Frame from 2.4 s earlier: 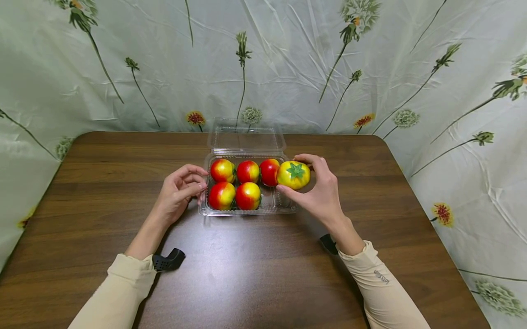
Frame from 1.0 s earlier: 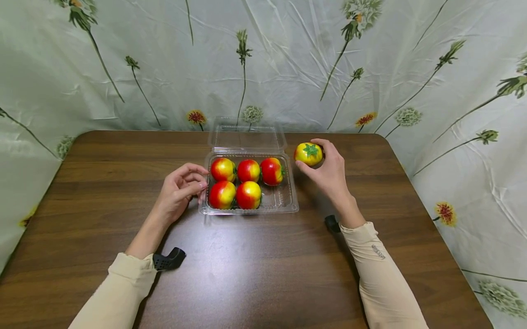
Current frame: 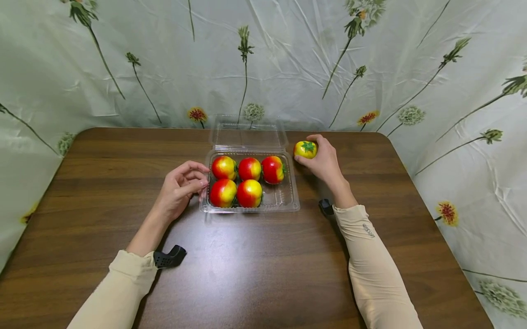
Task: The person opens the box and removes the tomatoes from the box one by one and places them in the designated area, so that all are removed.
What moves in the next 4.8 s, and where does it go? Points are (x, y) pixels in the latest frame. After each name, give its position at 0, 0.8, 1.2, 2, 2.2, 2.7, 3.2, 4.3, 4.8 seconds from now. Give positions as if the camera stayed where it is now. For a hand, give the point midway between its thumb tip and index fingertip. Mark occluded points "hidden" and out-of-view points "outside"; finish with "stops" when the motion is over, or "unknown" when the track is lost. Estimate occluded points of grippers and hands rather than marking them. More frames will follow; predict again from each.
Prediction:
right hand: (301, 147) (299, 147) (300, 144) (287, 149) (284, 152) (277, 162) (271, 170) (270, 172) (274, 164)

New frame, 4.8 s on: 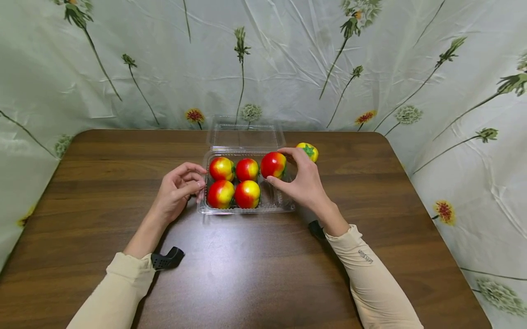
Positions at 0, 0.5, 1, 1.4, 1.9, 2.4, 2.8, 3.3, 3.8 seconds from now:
red and yellow tomato: (273, 165) (280, 159) (283, 156) (285, 156) (293, 154) (307, 148) (324, 144) (334, 144) (336, 148)
right hand: (271, 165) (277, 157) (279, 155) (282, 154) (287, 151) (306, 146) (321, 142) (333, 143) (335, 146)

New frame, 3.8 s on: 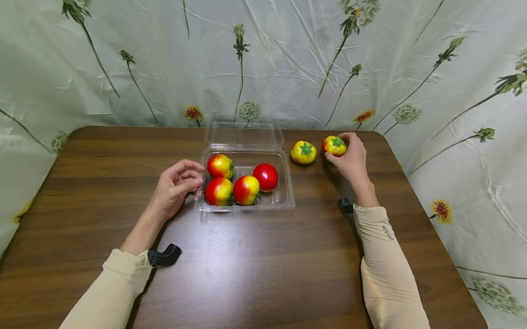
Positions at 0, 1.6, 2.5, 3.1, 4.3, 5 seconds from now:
right hand: (333, 145) (331, 148) (330, 141) (325, 137) (283, 157) (263, 174)

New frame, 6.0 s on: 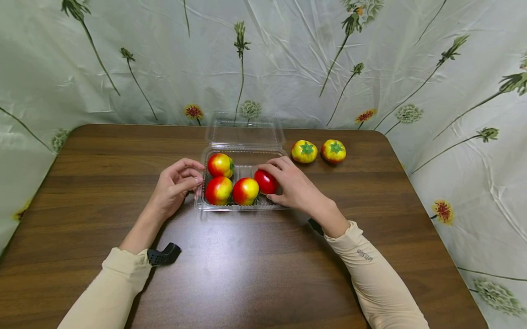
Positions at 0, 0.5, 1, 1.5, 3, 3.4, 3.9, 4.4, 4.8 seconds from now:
red and yellow tomato: (266, 180) (267, 177) (269, 173) (272, 168) (278, 160) (283, 156) (295, 148) (309, 142) (318, 138)
right hand: (260, 182) (262, 179) (264, 175) (267, 168) (275, 160) (279, 157) (292, 148) (305, 142) (315, 138)

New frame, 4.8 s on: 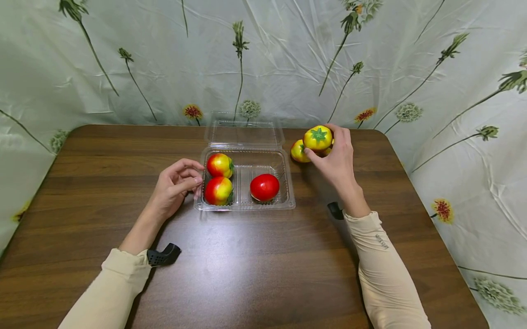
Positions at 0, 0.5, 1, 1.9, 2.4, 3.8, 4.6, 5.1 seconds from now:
red and yellow tomato: (318, 138) (332, 135) (343, 133) (362, 137) (361, 142) (358, 148) stops
right hand: (314, 138) (328, 133) (341, 131) (360, 133) (361, 139) (362, 143) (363, 137) (357, 134)

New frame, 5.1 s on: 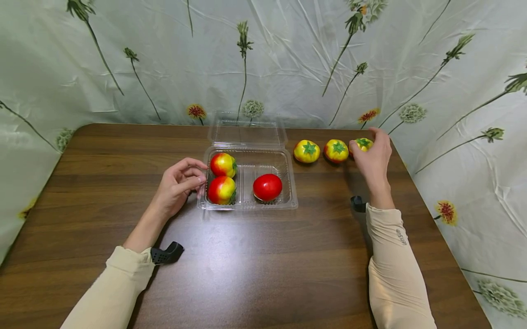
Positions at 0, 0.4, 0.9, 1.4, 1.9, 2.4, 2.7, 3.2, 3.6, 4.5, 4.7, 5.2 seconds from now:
right hand: (360, 134) (351, 133) (341, 135) (329, 138) (313, 148) (302, 154) (298, 156) (287, 162) (275, 171) (263, 188) stops

